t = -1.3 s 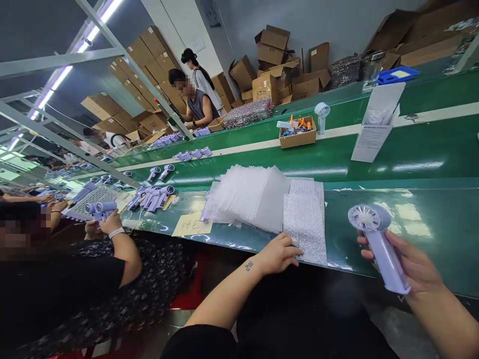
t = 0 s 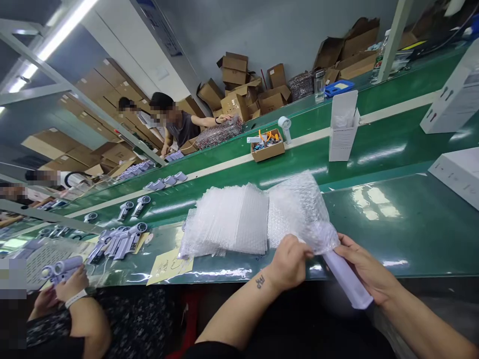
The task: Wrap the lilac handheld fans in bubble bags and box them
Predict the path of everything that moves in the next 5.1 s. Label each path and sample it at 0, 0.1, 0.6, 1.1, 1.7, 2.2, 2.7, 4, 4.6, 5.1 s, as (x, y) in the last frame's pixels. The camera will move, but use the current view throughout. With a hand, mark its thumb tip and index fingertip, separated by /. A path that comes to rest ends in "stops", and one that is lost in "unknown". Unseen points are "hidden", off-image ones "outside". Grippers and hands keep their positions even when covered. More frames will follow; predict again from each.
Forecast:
lilac handheld fan: (341, 267) (340, 266) (336, 245) (333, 166) (337, 195) (317, 195) (314, 166) hidden hidden hidden
lilac handheld fan: hidden hidden hidden hidden hidden hidden hidden (182, 245) (216, 214) (366, 231)
clear bubble bag: (301, 211) (303, 210) (299, 218) (324, 191) (333, 201) (309, 194) (307, 165) hidden hidden hidden
small white product box: hidden hidden hidden hidden outside (448, 192) (332, 195) hidden (333, 135) (333, 135)
left hand: (311, 258)/(316, 255) (315, 254)/(307, 238) (313, 232)/(315, 229) (312, 181)/(308, 184) (343, 198)/(327, 174) (307, 171)/(297, 163) (295, 150)/(279, 144) (182, 254)/(178, 253) (213, 234)/(222, 232) (282, 252)/(285, 250)
right hand: (328, 246)/(325, 237) (327, 242)/(325, 238) (326, 228)/(334, 233) (336, 160)/(346, 158) (383, 170)/(378, 178) (478, 222)/(453, 204) (342, 200)/(342, 189) unknown

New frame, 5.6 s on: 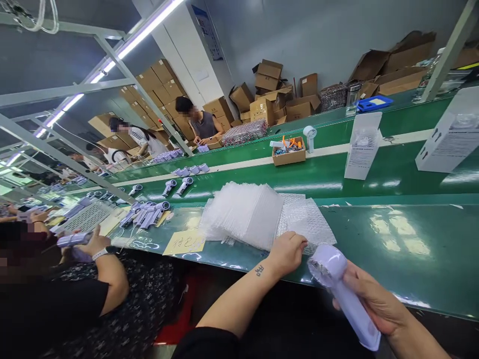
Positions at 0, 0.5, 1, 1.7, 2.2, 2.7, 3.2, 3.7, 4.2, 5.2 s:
lilac handheld fan: (343, 293) (338, 282) (355, 273) (346, 261) (346, 259) (349, 168) (332, 197) (316, 221) (326, 182) hidden
clear bubble bag: (307, 223) (322, 229) (332, 219) (319, 226) (312, 222) (329, 187) (326, 192) (310, 214) (321, 180) hidden
small white product box: hidden hidden hidden hidden hidden hidden hidden outside (336, 217) (329, 198)
left hand: (305, 245)/(307, 245) (308, 242)/(315, 245) (327, 259)/(332, 257) (317, 257)/(322, 250) (328, 249)/(341, 239) (318, 180)/(308, 170) (301, 162)/(288, 146) (306, 185)/(300, 184) (290, 154)/(292, 152) (365, 238)/(355, 204)
right hand: (341, 273)/(329, 258) (328, 259)/(325, 252) (342, 249)/(342, 233) (338, 245)/(337, 236) (333, 228)/(339, 234) (367, 143)/(361, 150) (353, 155)/(359, 156) outside (390, 227)/(362, 220) (344, 225)/(347, 193)

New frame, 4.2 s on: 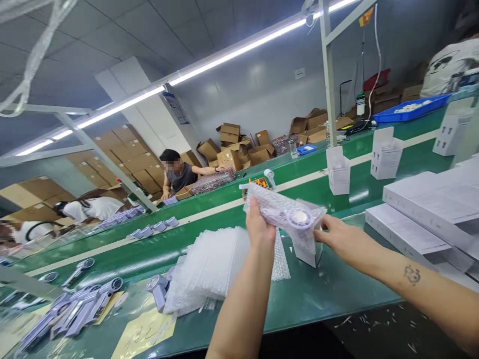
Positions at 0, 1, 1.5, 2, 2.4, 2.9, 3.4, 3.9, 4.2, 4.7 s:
lilac handheld fan: (159, 291) (159, 291) (154, 296) (198, 259) (311, 244) (305, 276) (317, 283) (322, 298) (325, 290) (325, 283)
clear bubble bag: (280, 259) (280, 259) (280, 259) (280, 259) (280, 259) (276, 238) (277, 226) (288, 244) (293, 235) (299, 234)
small white product box: (308, 242) (297, 226) (305, 205) (312, 184) stops
left hand: (253, 196)/(255, 194) (319, 250)/(307, 225) (153, 291)/(152, 296) (198, 263)/(204, 269) (272, 281)/(273, 278) (281, 259)/(284, 263) (284, 256)/(289, 261) (296, 261)/(292, 264) (291, 258)/(292, 257) (297, 265)/(298, 266)
right hand: (332, 237)/(316, 237) (307, 245)/(301, 219) unknown

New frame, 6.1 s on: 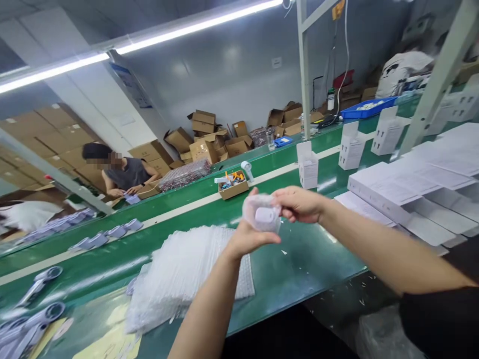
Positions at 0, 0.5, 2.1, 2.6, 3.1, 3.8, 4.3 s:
lilac handheld fan: (263, 214) (263, 240) hidden hidden hidden hidden hidden
lilac handheld fan: hidden hidden hidden hidden (151, 281) (301, 288) (295, 286)
clear bubble bag: (261, 213) (262, 241) hidden hidden hidden hidden hidden
clear bubble bag: hidden hidden hidden hidden (219, 273) (248, 249) (261, 237)
small white product box: (363, 209) (363, 227) (266, 196) stops
left hand: (274, 224)/(258, 194) (246, 215)/(248, 214) (150, 328)/(166, 318) unknown
right hand: (270, 202)/(273, 207) (368, 251)/(363, 248) unknown

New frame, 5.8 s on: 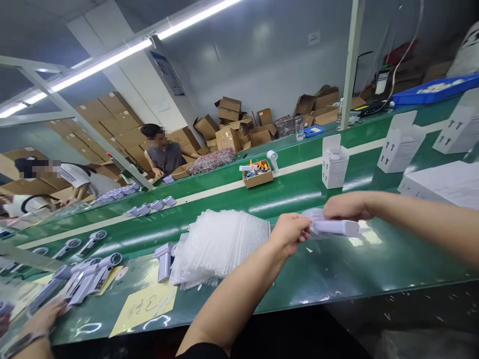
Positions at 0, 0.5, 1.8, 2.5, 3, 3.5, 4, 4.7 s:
lilac handheld fan: (331, 227) (318, 209) (303, 205) hidden hidden hidden hidden hidden
lilac handheld fan: (163, 260) (163, 260) (163, 260) (163, 260) (163, 260) (190, 234) (317, 249) (329, 282)
clear bubble bag: (316, 222) (316, 208) (298, 201) hidden hidden hidden hidden hidden
clear bubble bag: hidden hidden hidden hidden hidden (245, 253) (259, 246) (288, 232)
small white product box: hidden hidden (302, 223) (297, 217) (307, 194) (318, 170) stops
left hand: (309, 224)/(307, 224) (285, 188)/(283, 187) (279, 184)/(271, 183) (307, 235)/(299, 216) (154, 265)/(152, 268) (195, 249)/(190, 248) (252, 278)/(251, 274) (296, 251)/(300, 253)
right hand: (325, 223)/(327, 220) (328, 183)/(330, 184) (320, 241)/(321, 222) (303, 234)/(299, 210) unknown

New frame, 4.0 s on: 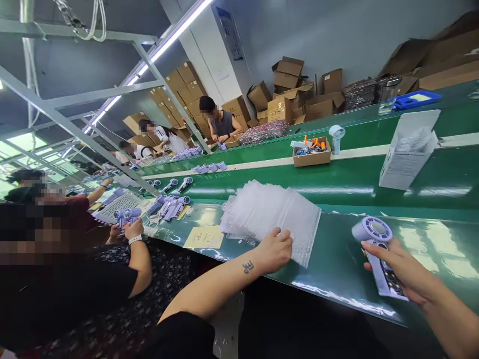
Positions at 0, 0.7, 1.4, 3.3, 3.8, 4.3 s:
lilac handheld fan: (380, 255) (393, 299) (396, 298) (386, 197) (409, 236) (362, 217)
clear bubble bag: (301, 227) (339, 224) (348, 215) (378, 202) (404, 230) (357, 212)
left hand: (290, 253)/(288, 249) (347, 247)/(351, 250) (343, 260)/(355, 261) (366, 183)/(362, 181) (390, 206)/(379, 196) (341, 182)/(337, 185)
right hand: (362, 241)/(367, 233) (387, 280)/(374, 261) (382, 270)/(372, 255) (403, 177)/(401, 169) (454, 212)/outside unknown

